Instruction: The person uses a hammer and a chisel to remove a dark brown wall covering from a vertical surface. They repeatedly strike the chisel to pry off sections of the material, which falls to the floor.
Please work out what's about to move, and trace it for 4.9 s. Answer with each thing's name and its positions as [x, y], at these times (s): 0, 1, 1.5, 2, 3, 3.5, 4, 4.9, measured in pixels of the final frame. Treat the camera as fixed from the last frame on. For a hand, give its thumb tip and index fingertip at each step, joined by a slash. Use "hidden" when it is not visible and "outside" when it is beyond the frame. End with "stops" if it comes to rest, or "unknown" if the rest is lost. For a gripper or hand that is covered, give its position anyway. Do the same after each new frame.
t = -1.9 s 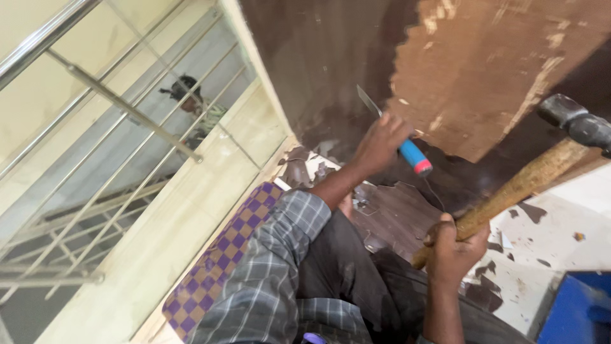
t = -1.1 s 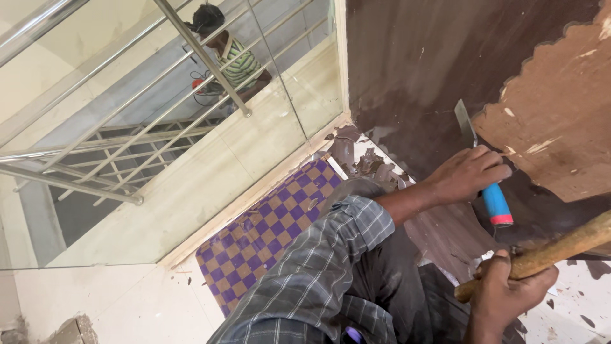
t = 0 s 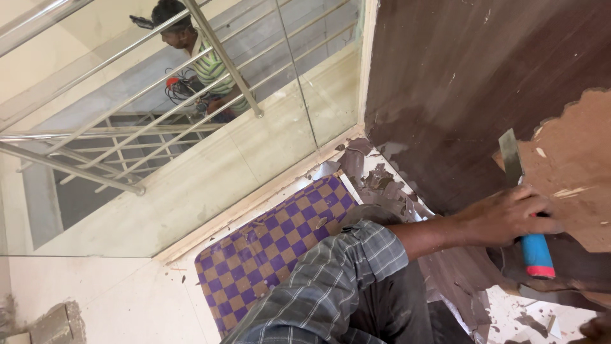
chisel with blue and red handle: [526, 208] outside outside outside outside outside outside outside
left hand: [529, 222]/[561, 226] outside outside outside outside outside outside outside
right hand: [571, 301]/[591, 303] outside outside outside outside outside outside outside

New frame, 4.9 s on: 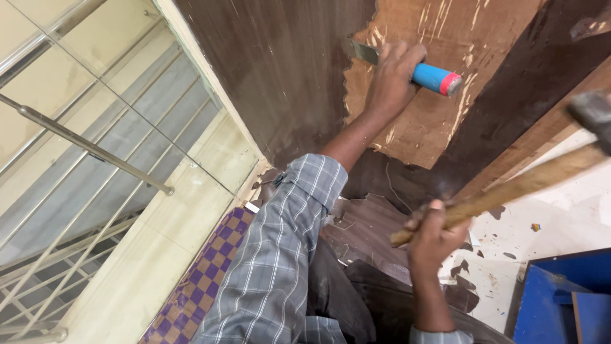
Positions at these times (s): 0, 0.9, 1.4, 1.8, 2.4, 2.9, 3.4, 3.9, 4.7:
chisel with blue and red handle: [405, 68] [354, 155] [359, 156] [365, 164] [367, 186] [379, 171] [390, 104] [393, 93] [395, 83]
ball-peen hammer with wooden handle: [520, 185] [416, 167] [394, 222] [404, 247] [401, 245] [402, 247] [403, 247] [400, 245] [456, 205]
left hand: [411, 78]/[420, 62] [373, 163]/[365, 158] [377, 158]/[373, 152] [375, 175]/[380, 165] [367, 190]/[379, 186] [382, 183]/[392, 171] [416, 113]/[404, 98] [400, 103]/[406, 88] [402, 93]/[407, 77]
right hand: [434, 199]/[442, 203] [391, 196]/[398, 202] [380, 232]/[382, 239] [392, 242]/[391, 246] [391, 241]/[388, 246] [391, 241]/[391, 246] [393, 244]/[392, 250] [389, 245]/[388, 251] [411, 233]/[415, 233]

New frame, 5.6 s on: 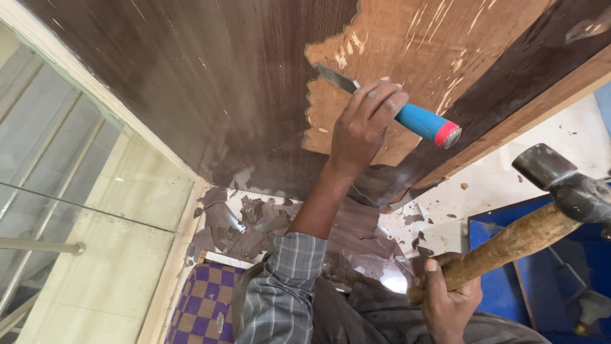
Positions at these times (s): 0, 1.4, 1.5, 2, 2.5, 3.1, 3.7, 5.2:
chisel with blue and red handle: [386, 105] [392, 97] [395, 94] [399, 96] [400, 93] [383, 90] [397, 91] [407, 103]
ball-peen hammer with wooden handle: [520, 237] [483, 202] [520, 212] [556, 262] [549, 238] [509, 213] [518, 223] [545, 247]
left hand: [392, 108]/[404, 92] [401, 98]/[410, 80] [403, 99]/[411, 80] [407, 101]/[417, 84] [404, 101]/[414, 81] [390, 94]/[401, 71] [402, 97]/[413, 76] [409, 109]/[430, 92]
right hand: [430, 260]/[435, 265] [434, 248]/[439, 250] [442, 245]/[447, 250] [450, 256]/[450, 261] [442, 249]/[444, 256] [439, 249]/[442, 254] [441, 256]/[444, 259] [456, 261]/[456, 268]

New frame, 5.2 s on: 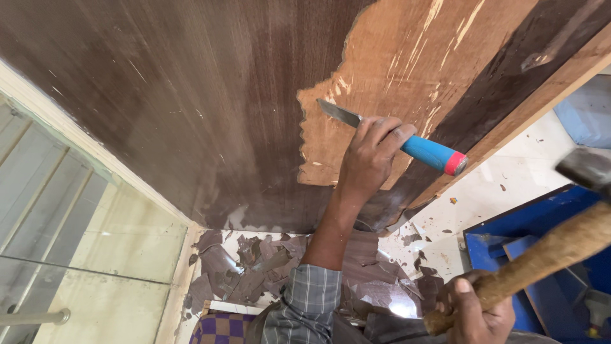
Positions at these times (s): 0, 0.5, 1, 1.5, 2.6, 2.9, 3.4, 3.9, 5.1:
chisel with blue and red handle: [391, 137] [396, 138] [396, 135] [386, 138] [378, 136] [379, 136] [379, 136] [378, 138] [309, 127]
ball-peen hammer with wooden handle: [539, 258] [543, 262] [528, 263] [476, 240] [477, 257] [498, 263] [498, 263] [533, 267] [455, 238]
left hand: [394, 142]/[411, 126] [401, 142]/[417, 128] [398, 141]/[416, 125] [390, 141]/[406, 126] [385, 144]/[402, 130] [383, 142]/[401, 127] [384, 142]/[400, 129] [384, 144]/[399, 128] [321, 129]/[315, 108]
right hand: [461, 282]/[462, 289] [464, 285]/[466, 285] [450, 285]/[451, 291] [434, 282]/[439, 287] [437, 301]/[440, 302] [441, 304]/[447, 303] [436, 296]/[438, 302] [446, 283]/[451, 290] [413, 281]/[418, 283]

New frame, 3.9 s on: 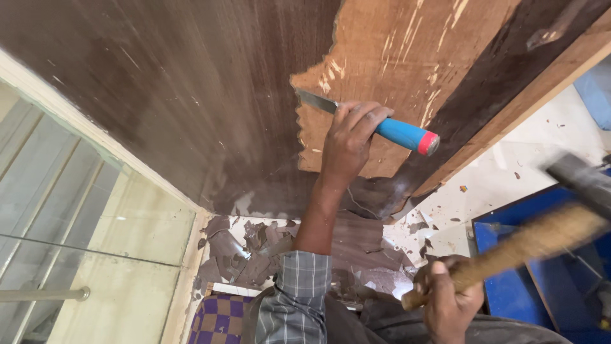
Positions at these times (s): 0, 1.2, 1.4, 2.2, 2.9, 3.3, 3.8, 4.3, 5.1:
chisel with blue and red handle: [368, 119] [301, 110] [318, 109] [365, 125] [365, 125] [363, 125] stops
ball-peen hammer with wooden handle: [520, 248] [446, 221] [479, 224] [481, 230] [510, 252] [491, 244] [506, 251] [464, 236] [515, 251]
left hand: [374, 126]/[387, 109] [313, 113]/[306, 91] [329, 117]/[331, 95] [379, 132]/[386, 118] [381, 130]/[386, 118] [376, 128]/[383, 116] [374, 128]/[382, 117] [373, 127]/[381, 116] [370, 126]/[378, 116]
right hand: [435, 264]/[439, 271] [403, 263]/[409, 264] [421, 261]/[426, 266] [426, 265]/[429, 274] [430, 273]/[436, 278] [421, 271]/[425, 277] [423, 266]/[426, 273] [405, 261]/[410, 270] [426, 264]/[430, 271]

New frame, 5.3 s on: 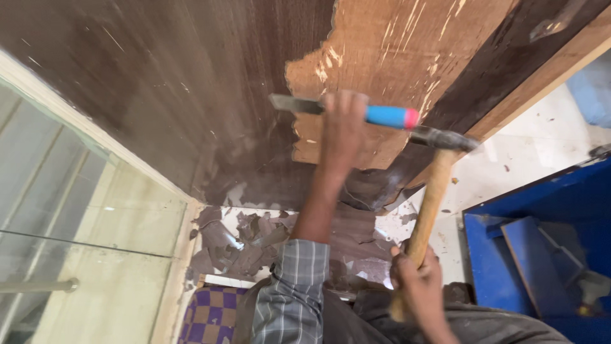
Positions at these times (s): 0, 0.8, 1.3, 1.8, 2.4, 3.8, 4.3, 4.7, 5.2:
chisel with blue and red handle: [345, 110] [367, 117] [364, 115] [363, 114] [348, 111] [365, 114] stops
ball-peen hammer with wooden handle: [427, 215] [465, 224] [463, 225] [491, 230] [449, 230] [492, 245] [520, 273] [507, 247] [497, 244]
left hand: [354, 115]/[363, 101] [379, 119]/[390, 109] [374, 117]/[384, 107] [374, 116]/[385, 107] [359, 112]/[368, 104] [374, 119]/[385, 107] stops
right hand: [393, 253]/[400, 256] [416, 258]/[420, 261] [415, 259]/[419, 261] [424, 262]/[428, 266] [400, 266]/[405, 267] [418, 268]/[422, 275] [423, 272]/[429, 269] [423, 263]/[427, 269] [414, 260]/[416, 261]

